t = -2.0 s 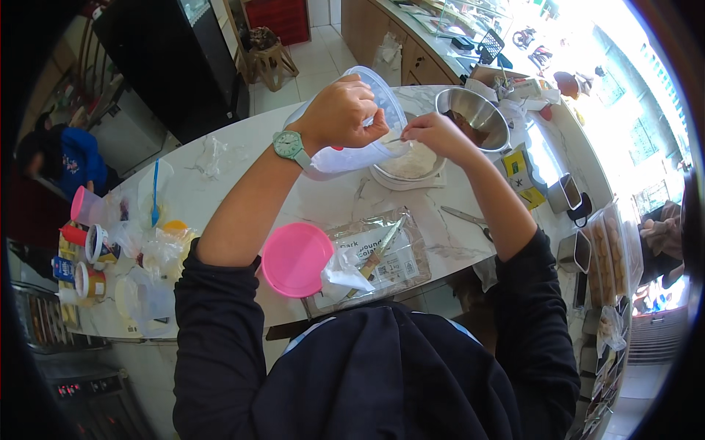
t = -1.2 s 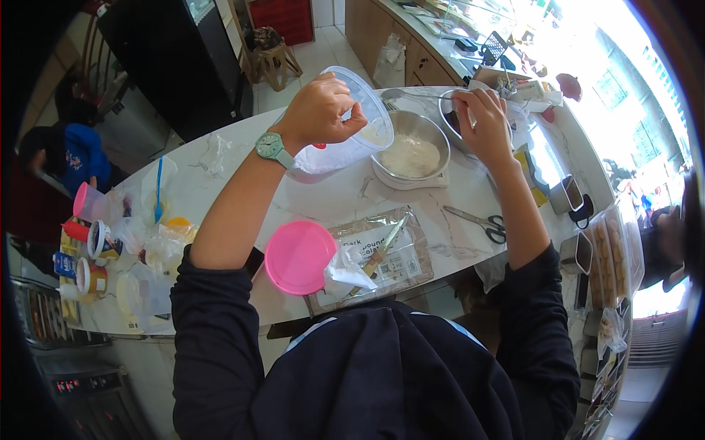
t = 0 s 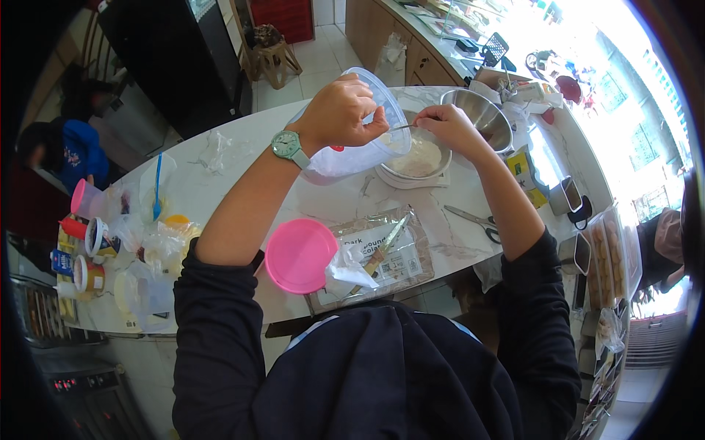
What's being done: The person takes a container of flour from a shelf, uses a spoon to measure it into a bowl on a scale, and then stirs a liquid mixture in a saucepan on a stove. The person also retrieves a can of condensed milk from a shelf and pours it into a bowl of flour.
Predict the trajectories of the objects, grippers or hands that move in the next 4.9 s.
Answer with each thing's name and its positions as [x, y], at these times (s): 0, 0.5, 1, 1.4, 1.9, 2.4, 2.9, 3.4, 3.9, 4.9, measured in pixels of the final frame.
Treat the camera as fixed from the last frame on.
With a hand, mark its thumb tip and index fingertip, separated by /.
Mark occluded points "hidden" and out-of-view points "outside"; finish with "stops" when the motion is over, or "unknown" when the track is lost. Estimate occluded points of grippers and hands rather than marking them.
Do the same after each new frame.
translucent plastic flour tub: [352, 141] [344, 138] [340, 137] [338, 137] [338, 137] [337, 138] [350, 143] [311, 160] [297, 161] [297, 161]
long metal spoon: [403, 128] [416, 113] [441, 120] [440, 119] [438, 116] [438, 112] [398, 111] [440, 135] [443, 146] [310, 178]
right hand: [421, 120]/[417, 121] [451, 112]/[448, 111] [471, 119]/[469, 118] [467, 126]/[463, 122] [465, 119]/[464, 116] [466, 117]/[465, 114] [426, 115]/[423, 110] [471, 145]/[469, 138] [473, 158]/[473, 155] [358, 205]/[345, 201]

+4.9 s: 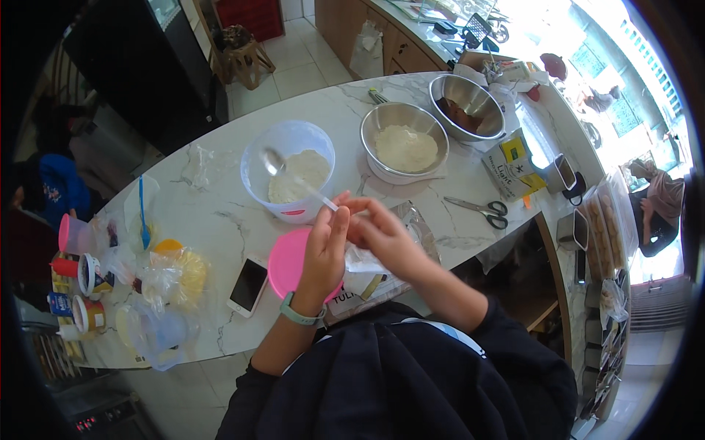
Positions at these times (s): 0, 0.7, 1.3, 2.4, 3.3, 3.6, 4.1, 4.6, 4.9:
translucent plastic flour tub: [289, 170] [289, 170] [289, 170] [289, 170] [289, 170] [289, 170] [289, 170] [295, 189] [292, 182]
round pink lid: [300, 264] [300, 264] [300, 264] [300, 264] [300, 264] [307, 266] [299, 266] [291, 159] [291, 154]
long metal spoon: [308, 189] [282, 207] [269, 204] [255, 212] [331, 175] [353, 178] [422, 218] stops
left hand: [337, 209]/[353, 210] [290, 206]/[316, 216] [274, 201]/[300, 210] [259, 209]/[288, 220] [240, 220]/[251, 212] [318, 276]/[311, 254] [276, 294]/[277, 284] [279, 192]/[277, 181] [245, 148]/[252, 145]
right hand: [363, 212]/[348, 209] [438, 177]/[437, 159] [446, 176]/[440, 163] [447, 170]/[442, 152] [362, 195]/[361, 191] [383, 204]/[382, 203] [438, 232]/[443, 229] [323, 148]/[335, 134] [323, 133]/[328, 126]

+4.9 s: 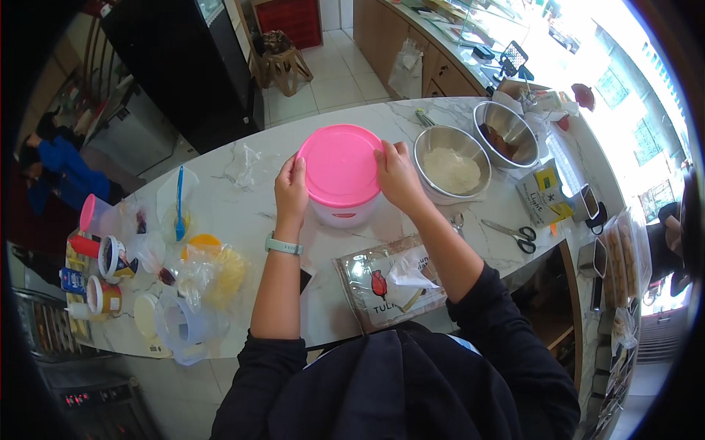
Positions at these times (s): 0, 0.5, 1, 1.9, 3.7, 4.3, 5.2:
translucent plastic flour tub: [343, 192] [338, 189] [348, 187] [508, 406] [514, 330] [514, 330] hidden
round pink lid: [343, 165] [339, 166] [341, 155] [521, 411] [526, 334] stops
gold tin can with colourful label: hidden hidden hidden hidden hidden [541, 391] [528, 358]
small round metal can lid: hidden hidden hidden hidden hidden [544, 387] [533, 350]
left hand: [300, 154]/[304, 151] [322, 124]/[322, 136] [301, 142]/[317, 141] [530, 397]/[540, 375] [482, 373]/[483, 363] [529, 402]/[544, 374] [522, 378]/[539, 332]
right hand: [377, 148]/[381, 142] [380, 150]/[382, 148] [366, 151]/[370, 145] [542, 434]/[537, 435] [535, 349]/[545, 350] [543, 399]/[563, 372] [528, 370]/[536, 363]

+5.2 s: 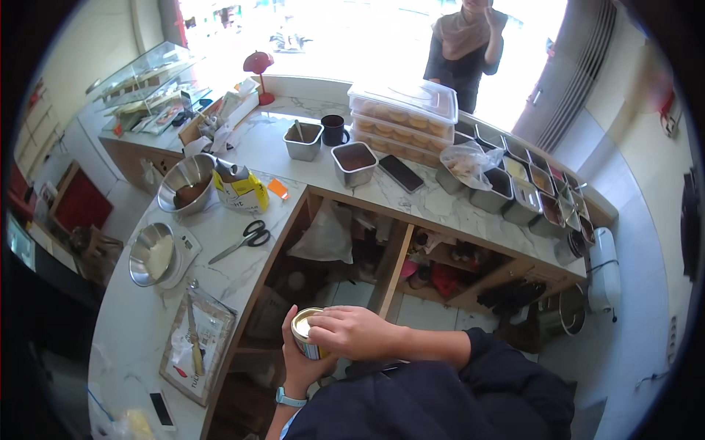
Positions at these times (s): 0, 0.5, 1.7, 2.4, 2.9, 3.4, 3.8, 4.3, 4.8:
gold tin can with colourful label: [310, 334] [315, 321] [303, 342] stops
small round metal can lid: [307, 324] [312, 307] [292, 331] stops
left hand: [342, 348]/[293, 305] [341, 324]/[285, 303] [322, 337]/[268, 334] stops
right hand: [327, 342]/[320, 333] [397, 192]/[405, 162] [393, 190]/[393, 159] [393, 190]/[393, 158] [393, 184]/[393, 157] [393, 184]/[393, 160] unknown

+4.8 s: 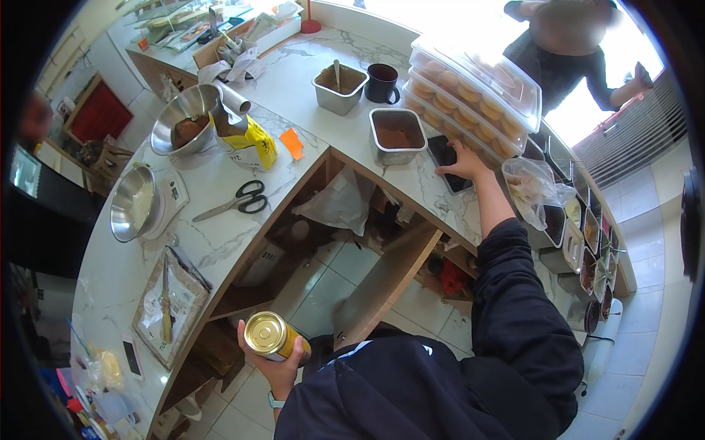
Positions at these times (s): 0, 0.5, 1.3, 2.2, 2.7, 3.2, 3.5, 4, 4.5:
long metal spoon: [188, 262] [188, 262] [188, 262] [188, 262] [188, 262] [135, 226] [99, 275] [90, 283] [118, 244]
gold tin can with colourful label: [275, 339] [274, 338] [275, 314] [135, 355] [129, 347] [117, 308] [120, 285] [109, 284] [121, 263]
small round metal can lid: [264, 332] [263, 332] [273, 306] [149, 277] [143, 273] stops
left hand: [296, 341]/[239, 319] [295, 340]/[239, 319] [309, 320]/[257, 284] [150, 357]/[119, 336] [138, 346]/[116, 332] [130, 309]/[102, 291] [137, 288]/[104, 270] [125, 283]/[93, 271] [134, 269]/[104, 250]
right hand: [438, 170]/[448, 140] [436, 170]/[449, 139] [282, 326]/[270, 314] [149, 259]/[155, 257] [212, 246]/[215, 239] [154, 226]/[153, 221] [107, 263]/[100, 259] [88, 290]/[85, 283] [113, 218]/[120, 229]

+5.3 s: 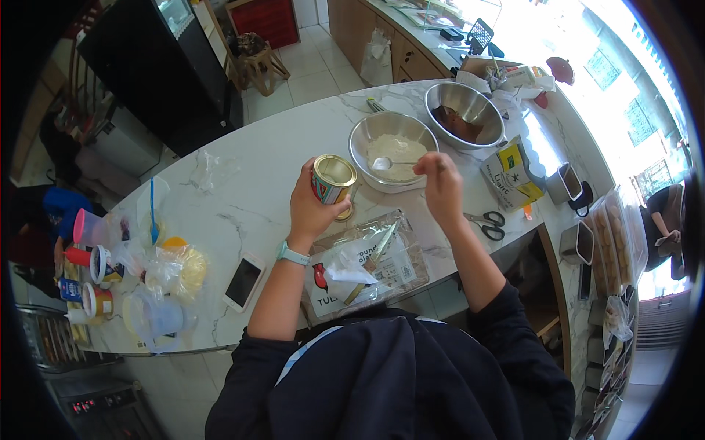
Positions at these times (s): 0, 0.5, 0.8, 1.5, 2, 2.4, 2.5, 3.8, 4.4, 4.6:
long metal spoon: [410, 164] [433, 130] [400, 152] [392, 165] [416, 143] [409, 156] [413, 155] hidden [421, 148] [421, 148]
gold tin can with colourful label: [340, 185] [334, 180] [347, 178] [363, 175] [350, 175] [337, 178] [339, 178] hidden [341, 181] hidden
right hand: [426, 159]/[423, 161] [480, 119]/[464, 123] [447, 121]/[430, 131] [408, 137]/[402, 150] [458, 113]/[445, 126] [432, 137]/[425, 145] [439, 136]/[431, 145] unknown

